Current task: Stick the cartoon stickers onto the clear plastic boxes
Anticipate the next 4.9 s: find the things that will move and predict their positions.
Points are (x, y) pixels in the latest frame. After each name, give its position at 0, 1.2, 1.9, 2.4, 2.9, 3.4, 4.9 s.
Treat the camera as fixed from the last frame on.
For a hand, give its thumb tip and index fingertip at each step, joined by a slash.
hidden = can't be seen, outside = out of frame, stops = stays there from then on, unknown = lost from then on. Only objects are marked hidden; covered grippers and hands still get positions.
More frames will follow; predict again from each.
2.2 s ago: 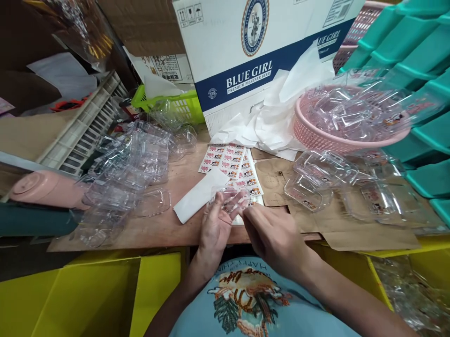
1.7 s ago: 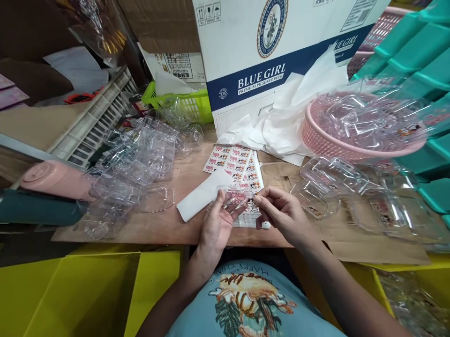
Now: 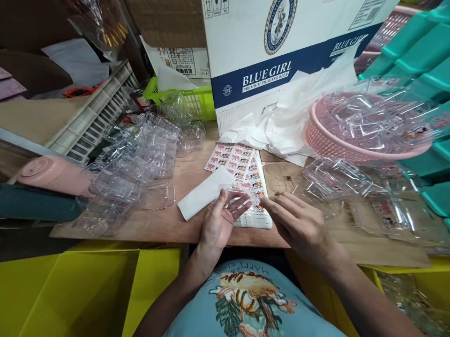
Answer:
clear plastic box: (239, 199) (241, 202) (242, 202) (244, 203) (245, 203) stops
cartoon sticker: (250, 199) (245, 199) (245, 199) (247, 199) (259, 207) (249, 201) (251, 201)
left hand: (225, 189)/(236, 191) (231, 190)/(238, 186) (231, 189)/(237, 184) (231, 189)/(237, 186) (233, 189)/(241, 189) (238, 192)/(241, 188) (238, 192)/(242, 189)
right hand: (271, 212)/(256, 204) (259, 201)/(257, 204) (259, 201)/(258, 205) (257, 201)/(256, 205) (278, 218)/(272, 215) (263, 202)/(262, 207) (261, 202)/(261, 209)

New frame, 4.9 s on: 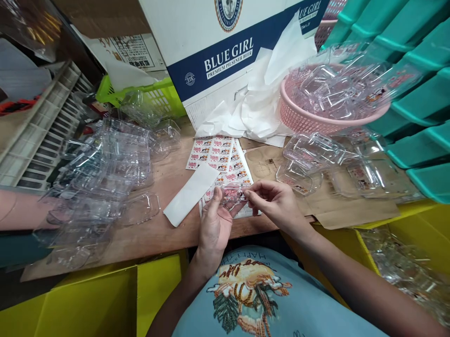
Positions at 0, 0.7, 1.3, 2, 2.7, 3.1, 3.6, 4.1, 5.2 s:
clear plastic box: (232, 198) (233, 199) (234, 203) (430, 137) hidden hidden hidden hidden hidden
white-backed cartoon sticker sheet: (191, 195) (191, 195) (191, 195) (199, 187) (224, 192) (225, 179) (218, 178) (219, 214) (219, 226)
left hand: (220, 187)/(224, 183) (226, 188)/(230, 186) (221, 190)/(226, 187) (219, 195)/(194, 170) (219, 197)/(217, 187) (221, 191)/(215, 189) (219, 200)/(207, 180) (232, 288)/(219, 244) (202, 253)/(212, 244)
right hand: (244, 193)/(246, 199) (246, 193)/(251, 200) (246, 215)/(245, 186) (416, 155)/outside (236, 183)/(228, 176) (235, 166)/(238, 142) (222, 184)/(221, 173) unknown

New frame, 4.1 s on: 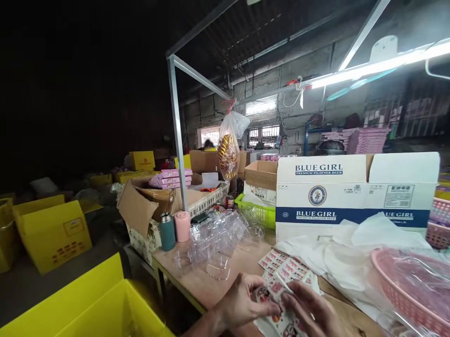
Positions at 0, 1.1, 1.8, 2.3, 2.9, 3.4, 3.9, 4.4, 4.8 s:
white-backed cartoon sticker sheet: (280, 309) outside (260, 305) (249, 287) stops
clear plastic box: hidden hidden hidden hidden hidden hidden (245, 269) (266, 289) (277, 279)
cartoon sticker: hidden (266, 299) (314, 273) (278, 286) (272, 297) (270, 285) (284, 272) (297, 261) (280, 279)
left hand: (283, 317)/(279, 307) (264, 308)/(270, 316) (271, 269)/(273, 269) (260, 264)/(284, 287) (277, 328)/(279, 291) (223, 278)/(232, 267) (251, 281)/(250, 275) (264, 284)/(268, 279) (278, 288)/(277, 280)

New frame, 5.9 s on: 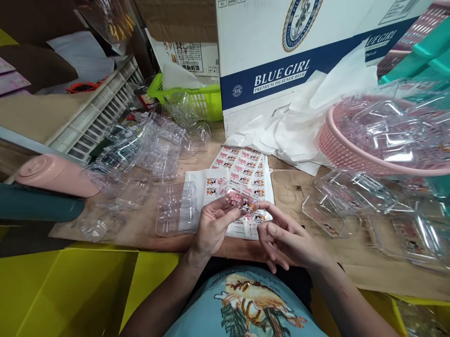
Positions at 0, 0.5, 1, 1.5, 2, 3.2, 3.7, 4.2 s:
clear plastic box: (240, 199) (238, 202) (238, 201) (241, 202) (241, 202) (250, 216) outside hidden
cartoon sticker: (242, 202) (239, 204) (240, 203) (242, 204) (243, 204) (253, 217) (426, 333) hidden
left hand: (243, 210)/(242, 197) (241, 212)/(239, 200) (241, 211)/(238, 199) (242, 211)/(238, 199) (244, 212)/(240, 200) (243, 216)/(243, 214) outside (287, 227)/(294, 218)
right hand: (266, 225)/(254, 212) (262, 226)/(251, 211) (261, 225)/(251, 211) (258, 221)/(250, 211) (257, 219)/(253, 213) (256, 225)/(259, 219) outside outside

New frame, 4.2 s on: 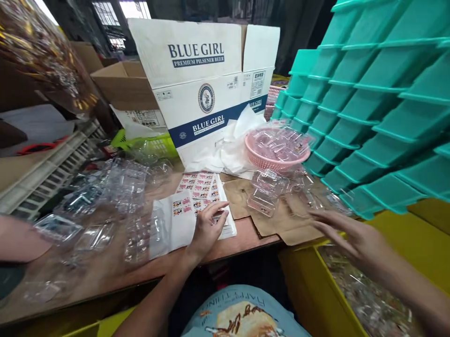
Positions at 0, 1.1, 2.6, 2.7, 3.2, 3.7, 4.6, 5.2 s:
white-backed cartoon sticker sheet: (173, 221) (209, 202) (212, 205) (180, 194) stops
clear plastic box: (144, 251) (144, 251) (144, 251) (144, 251) (144, 241) (155, 247) (201, 211) (199, 212)
cartoon sticker: hidden (203, 186) (201, 184) (205, 185) hidden hidden (201, 213) (200, 212)
left hand: (227, 213)/(231, 206) (201, 194)/(204, 192) (199, 180)/(208, 178) (205, 187)/(215, 182) (122, 237)/(128, 221) (107, 243)/(115, 221) (203, 218)/(203, 212) (205, 217)/(205, 209)
right hand: (315, 226)/(306, 217) (206, 188)/(203, 185) (217, 189)/(214, 183) (217, 188)/(215, 188) (158, 241)/(149, 209) (162, 257)/(165, 214) (226, 223)/(212, 217) (221, 222)/(209, 216)

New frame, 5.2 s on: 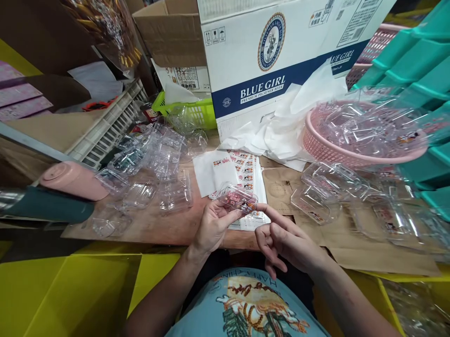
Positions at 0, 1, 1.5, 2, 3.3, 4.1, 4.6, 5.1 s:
white-backed cartoon sticker sheet: (214, 171) (214, 171) (214, 171) (236, 172) (236, 186) (251, 177) stops
cartoon sticker: (221, 161) (221, 161) (221, 161) (248, 164) (223, 150) (245, 173) (221, 175) hidden
left hand: (247, 211)/(248, 201) (240, 204)/(246, 202) (318, 256)/(336, 239) (229, 194)/(245, 181) (232, 179)/(227, 169) (246, 167)/(254, 167) (167, 198)/(169, 185) (159, 189)/(162, 172)
right hand: (270, 225)/(249, 208) (259, 226)/(286, 188) unknown

